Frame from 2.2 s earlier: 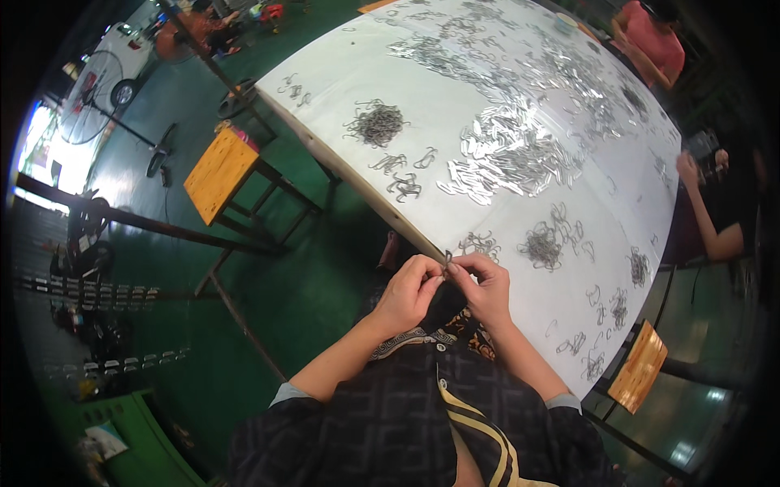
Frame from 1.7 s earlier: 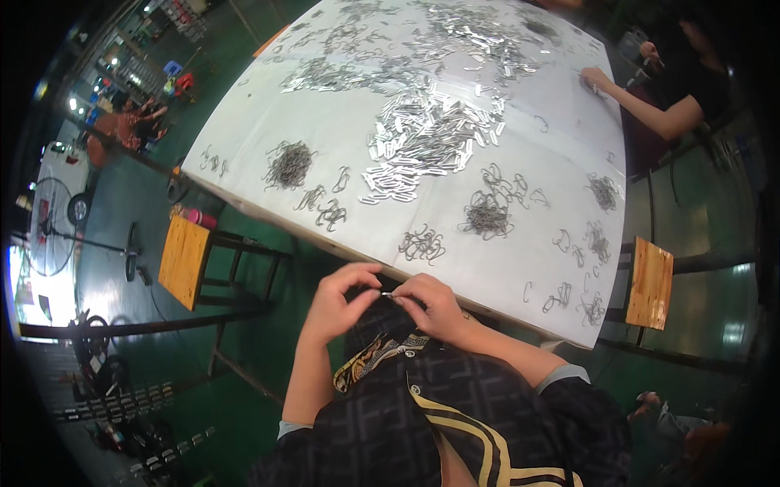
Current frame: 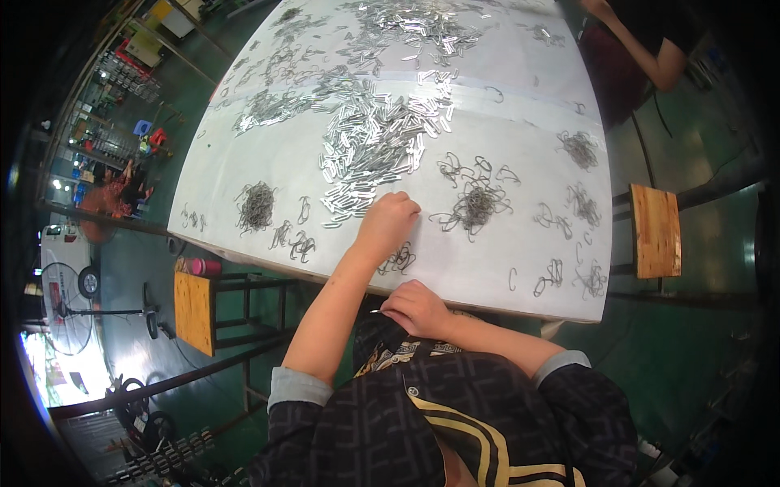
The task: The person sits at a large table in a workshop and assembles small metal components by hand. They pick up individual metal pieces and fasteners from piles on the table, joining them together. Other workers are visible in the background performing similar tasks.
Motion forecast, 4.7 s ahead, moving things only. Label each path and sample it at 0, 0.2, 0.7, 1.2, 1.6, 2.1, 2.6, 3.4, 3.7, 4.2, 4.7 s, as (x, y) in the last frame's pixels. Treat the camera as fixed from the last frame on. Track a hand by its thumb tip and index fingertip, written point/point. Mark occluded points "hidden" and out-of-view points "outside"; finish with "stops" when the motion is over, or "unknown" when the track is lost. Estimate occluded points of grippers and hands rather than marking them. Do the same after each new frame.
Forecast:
flat silver metal strip: (377, 312) (380, 310) (386, 306) (377, 307) (369, 305) (360, 308) (356, 317) (371, 306) (378, 316) hidden hidden
curved wire hook: hidden hidden (415, 210) (364, 308) (368, 303) (360, 306) (356, 315) (370, 303) (377, 314) hidden hidden
flat silver metal strip: hidden hidden hidden hidden hidden hidden (371, 206) (363, 295) (365, 307) (378, 314) (374, 315)
left hand: (412, 218)/(417, 213) (430, 220)/(431, 218) (405, 223)/(402, 220) (360, 315)/(358, 314) (357, 313)/(355, 306) (355, 316)/(352, 313) (356, 324)/(350, 324) (372, 317)/(368, 314) (377, 322)/(372, 318) (404, 249)/(404, 243) (437, 227)/(439, 229)
right hand: (387, 316)/(386, 310) (390, 313)/(387, 307) (395, 311)/(393, 306) (382, 310)/(381, 307) (379, 307)/(377, 304) (385, 254)/(383, 249) (372, 209)/(373, 204) (368, 299)/(368, 294) (375, 310)/(371, 305) (386, 318)/(384, 312) (384, 321)/(384, 312)

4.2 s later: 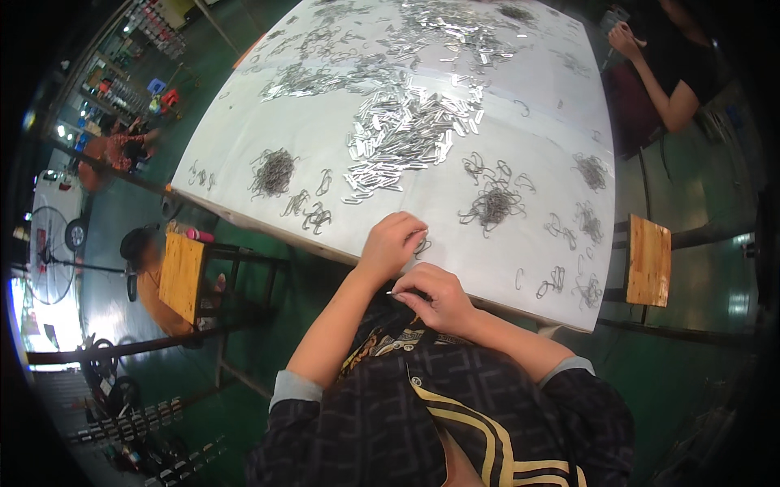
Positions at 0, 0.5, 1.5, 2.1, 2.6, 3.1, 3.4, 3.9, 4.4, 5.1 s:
curved wire hook: hidden hidden (446, 212) (408, 219) (386, 287) (385, 285) (385, 283) (381, 278) (386, 277) hidden
flat silver metal strip: hidden hidden hidden hidden hidden hidden hidden (394, 179) (385, 259) (388, 297)
left hand: (419, 236)/(420, 229) (451, 221)/(452, 223) (436, 208)/(437, 205) (403, 231)/(401, 229) (380, 292)/(377, 290) (377, 293)/(375, 289) (375, 294)/(373, 291) (381, 294)/(377, 287) (382, 289)/(377, 285) (399, 245)/(401, 239)
right hand: (398, 298)/(398, 291) (396, 300)/(398, 291) (400, 303)/(400, 296) (406, 293)/(405, 287) (400, 290)/(399, 284) (402, 273)/(400, 263) (405, 188)/(403, 177) (398, 182)/(401, 182) (389, 265)/(390, 263) (398, 299)/(394, 294)

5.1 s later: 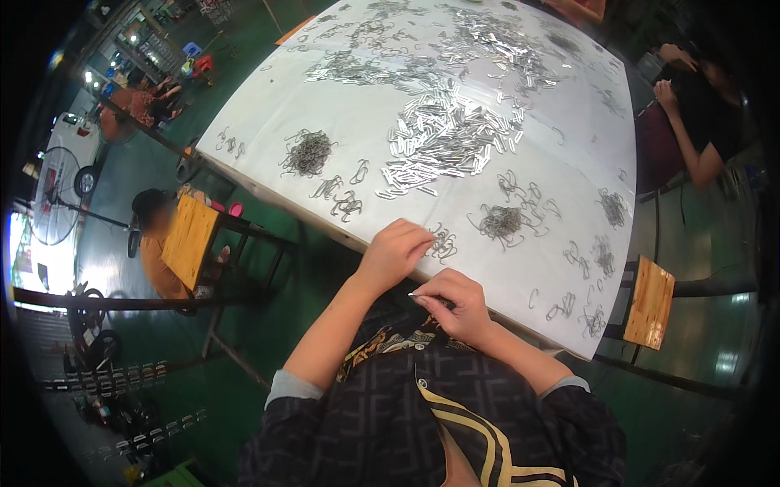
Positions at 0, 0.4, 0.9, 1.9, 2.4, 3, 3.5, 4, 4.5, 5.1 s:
flat silver metal strip: (412, 295) (417, 303) (424, 293) (415, 272) (418, 282) (421, 296) (422, 286) (424, 276) (432, 268) (422, 283)
curved wire hook: hidden hidden (462, 215) (405, 267) (412, 279) (421, 293) (421, 283) (422, 273) (431, 267) (421, 282)
flat silver metal strip: hidden hidden hidden hidden hidden (446, 193) (437, 187) (423, 258) (433, 263) (423, 277)
left hand: (426, 246)/(430, 241) (464, 234)/(462, 233) (452, 228)/(453, 227) (404, 277)/(401, 269) (408, 282)/(404, 279) (413, 300)/(414, 296) (423, 297)/(421, 290) (419, 285)/(415, 280) (427, 281)/(425, 279) (419, 295)/(414, 289)
right hand: (421, 298)/(418, 293) (424, 306)/(424, 301) (430, 298)/(428, 294) (423, 273)/(422, 272) (461, 231)/(458, 229) (449, 198)/(448, 190) (439, 193)/(440, 187) (424, 262)/(425, 256) (439, 266)/(437, 260) (431, 279)/(430, 276)

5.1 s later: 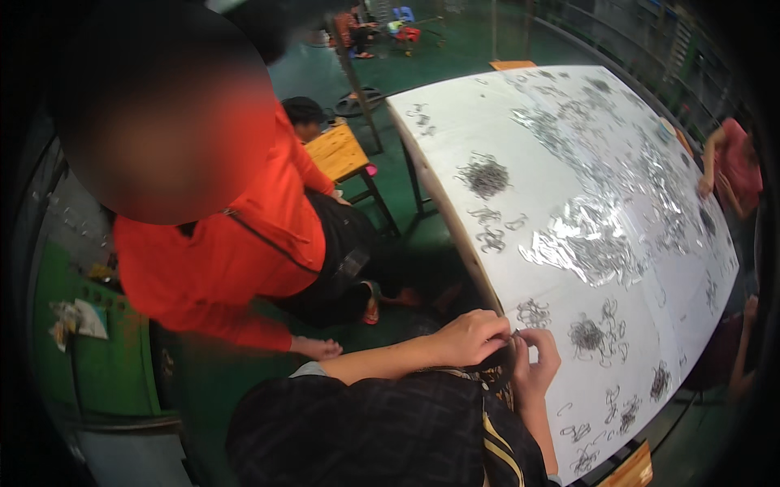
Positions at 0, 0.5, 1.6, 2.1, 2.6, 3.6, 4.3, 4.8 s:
tangled clump of wire hooks: (586, 335) (586, 335) (592, 335) (593, 326) (584, 317) stops
flat silver metal strip: (516, 334) (509, 339) (478, 350) (475, 354) (473, 360) (493, 339) stops
curved wire hook: hidden hidden hidden hidden (569, 355) (514, 314) (499, 334) (496, 341)
left hand: (501, 345)/(501, 338) (493, 350)/(497, 341) (568, 322)/(580, 321) (576, 316)/(581, 317) (560, 347)/(557, 345) (508, 321)/(506, 319) (495, 335)/(498, 333) (488, 339)/(490, 336)
right hand: (520, 339)/(521, 336) (511, 344)/(513, 342) (482, 359)/(489, 354) (479, 362)/(485, 358) (477, 367)/(483, 362) (495, 349)/(498, 343) (499, 346)/(503, 342) (585, 287)/(589, 282)

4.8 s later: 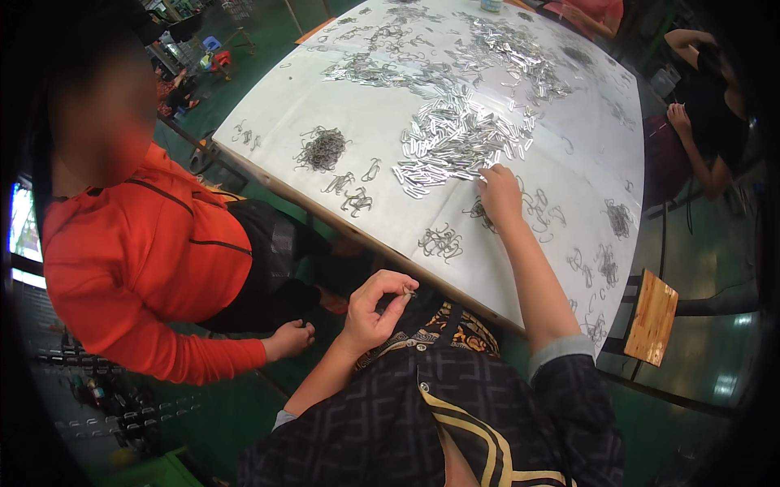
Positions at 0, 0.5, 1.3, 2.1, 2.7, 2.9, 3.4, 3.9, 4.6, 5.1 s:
tangled clump of wire hooks: (485, 212) (485, 212) (485, 212) (485, 212) (503, 218) (502, 217) (501, 203) (498, 228) stops
curved wire hook: (412, 293) (413, 293) (416, 283) (433, 236) hidden hidden hidden hidden hidden hidden
flat silver metal strip: (481, 178) (462, 206) (412, 271) (418, 288) (418, 299) (412, 303) (410, 303) (410, 304) (406, 303) (418, 302)
left hand: (404, 295)/(402, 293) (406, 298)/(404, 296) (411, 294)/(411, 288) (425, 241)/(428, 231) (490, 233)/(505, 203) (490, 233)/(504, 208) (491, 199)/(506, 195) (479, 204)/(489, 193) (472, 199)/(474, 197) (483, 194)/(482, 195)
right hand: (480, 183)/(481, 176) (482, 174)/(482, 173) (421, 279)/(419, 273) (424, 294)/(423, 290) (425, 305)/(425, 298) (422, 309)/(422, 302) (419, 311)/(421, 305) (420, 311)/(419, 303) (418, 311)/(418, 304) (426, 309)/(426, 302)

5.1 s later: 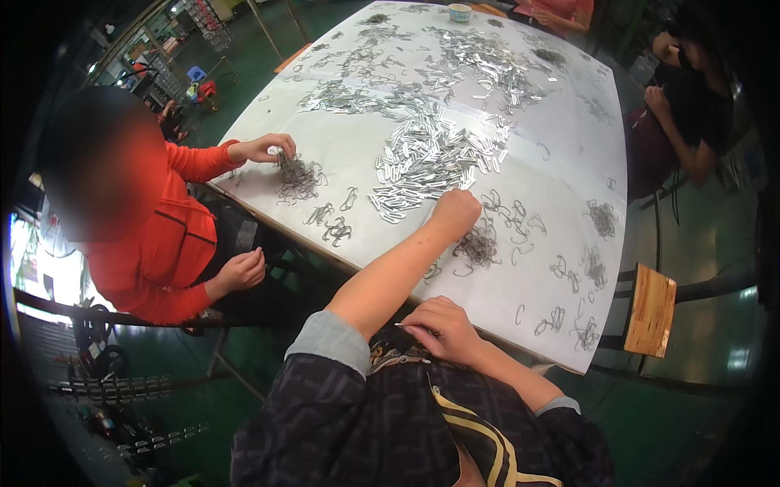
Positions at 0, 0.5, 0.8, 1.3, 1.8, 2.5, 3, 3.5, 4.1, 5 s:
flat silver metal strip: (399, 324) (396, 303) (388, 295) (384, 291) (386, 294) (379, 299) (369, 297) (376, 297) (379, 294) hidden
curved wire hook: hidden (386, 237) (378, 289) (379, 285) (381, 287) (378, 297) (369, 293) (377, 294) (377, 291) hidden
flat silver metal strip: hidden hidden hidden hidden hidden hidden hidden (399, 213) (379, 280) (386, 300)
left hand: (461, 212)/(461, 212) (385, 247)/(382, 246) (374, 297)/(371, 295) (375, 295)/(370, 293) (377, 295)/(372, 295) (374, 300)/(372, 295) (368, 304)/(365, 302) (370, 302)/(370, 298) (376, 301)/(370, 298) (381, 256)/(385, 250)
right hand: (407, 330)/(406, 324) (402, 310)/(402, 306) (392, 298)/(392, 294) (390, 295)/(391, 292) (392, 298)/(392, 294) (389, 304)/(388, 300) (410, 205)/(410, 199) (398, 215)/(398, 215) (382, 286)/(383, 285) (396, 308)/(395, 302)

